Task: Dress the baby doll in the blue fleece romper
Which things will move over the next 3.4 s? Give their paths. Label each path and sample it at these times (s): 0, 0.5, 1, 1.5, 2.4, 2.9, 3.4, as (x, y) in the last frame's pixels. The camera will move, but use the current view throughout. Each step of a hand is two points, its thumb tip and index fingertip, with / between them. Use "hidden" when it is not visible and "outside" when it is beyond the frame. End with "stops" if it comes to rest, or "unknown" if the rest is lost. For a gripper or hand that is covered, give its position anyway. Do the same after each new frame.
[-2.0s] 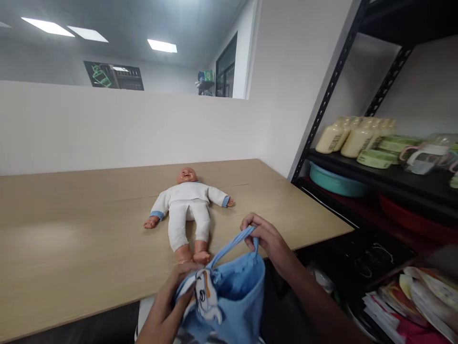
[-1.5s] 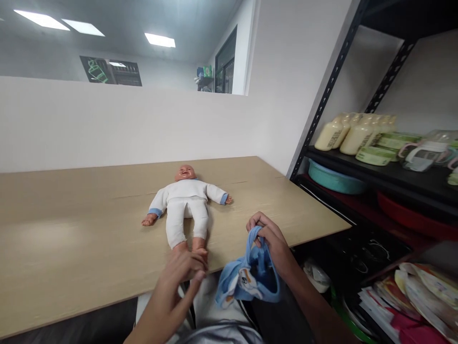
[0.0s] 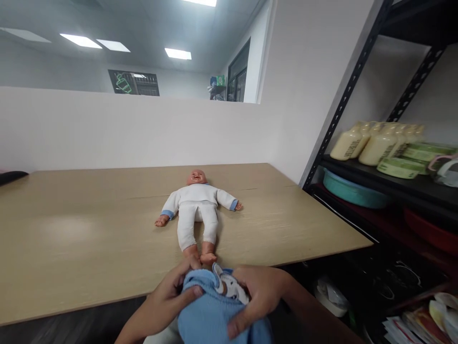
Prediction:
blue fleece romper: (215, 313) (218, 310) (208, 300) (198, 299) (195, 280) (195, 277) (201, 261)
left hand: (200, 287)/(206, 280) (190, 284)/(209, 267) unknown
right hand: (230, 339)/(226, 314) (232, 325)/(205, 299) (217, 284)/(200, 269) (195, 294)/(188, 261) (202, 271)/(198, 245) (201, 265)/(197, 248) (191, 253)/(193, 241)

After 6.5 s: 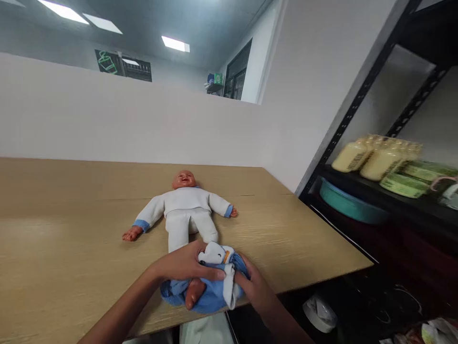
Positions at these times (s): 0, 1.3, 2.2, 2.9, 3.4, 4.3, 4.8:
blue fleece romper: (208, 285) (210, 291) (194, 278) (192, 265) (187, 246) (191, 229) (189, 227)
baby doll in white clothes: (187, 206) (188, 206) (188, 208) (187, 209) (187, 211) (196, 202) (195, 200)
left hand: (223, 278)/(218, 271) (203, 286)/(214, 254) (196, 261)/(205, 239) (191, 270)/(190, 243) (160, 247)/(164, 246) (176, 212)/(177, 211) (172, 207)/(171, 208)
right hand: (226, 267)/(222, 255) (230, 292)/(225, 266) (216, 280)/(214, 269) (217, 252)/(215, 246) (208, 219)/(208, 223) (211, 209)/(212, 213) (210, 209)/(211, 211)

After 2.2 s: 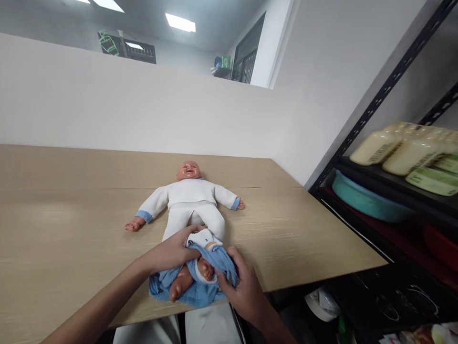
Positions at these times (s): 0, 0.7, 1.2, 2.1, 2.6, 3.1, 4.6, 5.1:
blue fleece romper: (198, 270) (196, 258) (191, 238) (195, 221) (193, 219) (194, 217) (202, 205) (200, 210)
baby doll in white clothes: (192, 200) (191, 201) (192, 203) (200, 193) stops
left hand: (200, 254)/(209, 232) (194, 263)/(194, 236) (163, 240)/(168, 238) (180, 204)/(181, 203) (176, 199)/(175, 199) (182, 190)/(185, 191) unknown
right hand: (220, 273)/(218, 262) (222, 247)/(220, 240) (212, 211)/(213, 215) (216, 201)/(217, 206) (215, 202)/(216, 204) (213, 197)/(213, 198) (219, 195)/(211, 202) (228, 196)/(227, 198)

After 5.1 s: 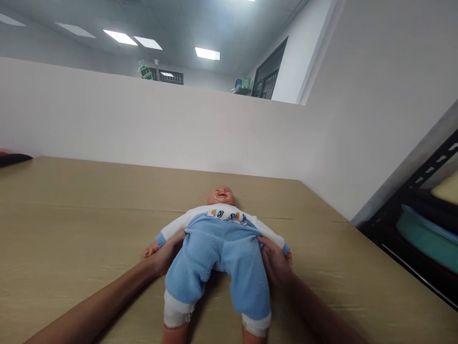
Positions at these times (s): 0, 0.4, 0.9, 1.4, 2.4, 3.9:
blue fleece romper: (220, 252) (224, 256) (224, 251) (217, 261) (214, 259) (208, 251)
baby doll in white clothes: (222, 225) (223, 227) (222, 223) (217, 227) (212, 227) (210, 228)
left hand: (196, 240)/(198, 236) (187, 233)/(201, 226) (190, 222)/(204, 217) (194, 224)/(193, 226) (184, 221)/(184, 219) (185, 206)/(177, 213)
right hand: (257, 236)/(255, 238) (262, 235)/(251, 239) (257, 232)/(254, 224) (244, 232)/(240, 228) (192, 206)/(192, 206) (191, 203)/(184, 217)

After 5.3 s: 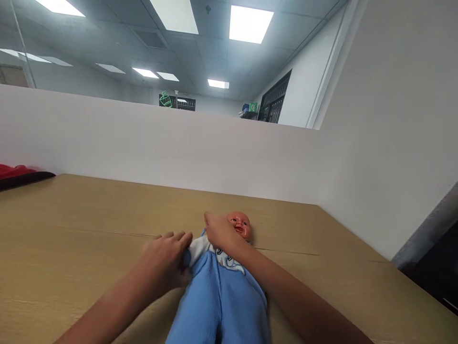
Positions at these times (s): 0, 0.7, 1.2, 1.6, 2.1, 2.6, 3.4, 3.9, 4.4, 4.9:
blue fleece romper: (220, 298) (225, 300) (222, 303) (223, 307) (224, 303) (228, 300) (221, 307) stops
left hand: (178, 269)/(188, 256) (171, 259)/(170, 253) (172, 261)/(170, 257) (213, 247)/(211, 239) (260, 265)/(266, 266) (260, 262)/(259, 252) (274, 269)/(267, 266) (263, 266)/(259, 265) (253, 247)/(252, 246) (236, 238)/(241, 234)
right hand: (213, 230)/(207, 226) (224, 239)/(228, 241) (272, 282)/(269, 277) (295, 313)/(283, 272) (289, 279)/(297, 253) (265, 279)/(257, 253) (275, 281)/(276, 276) (268, 267)/(271, 271) (255, 247)/(254, 260) (293, 291)/(273, 267)

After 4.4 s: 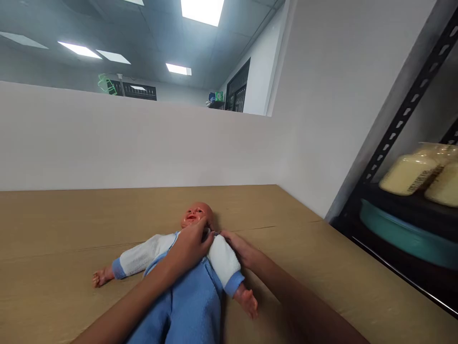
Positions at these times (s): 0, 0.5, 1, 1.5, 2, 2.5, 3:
blue fleece romper: (182, 298) (182, 299) (184, 296) (187, 297) (189, 295) (192, 301) (192, 301)
baby doll in white clothes: (189, 258) (192, 256) (193, 254) (192, 254) (192, 254) (194, 252) (200, 253)
left hand: (212, 233)/(212, 232) (196, 228)/(201, 223) (166, 247)/(169, 245) (158, 253)/(155, 262) (163, 260)/(161, 264) (179, 256)/(179, 247) (242, 231)/(242, 222)
right hand: (216, 232)/(216, 244) (248, 262)/(231, 246) (245, 253)/(238, 237) (225, 247)/(226, 257) (224, 260)/(225, 254) (242, 254)/(237, 236) (259, 244)/(267, 238)

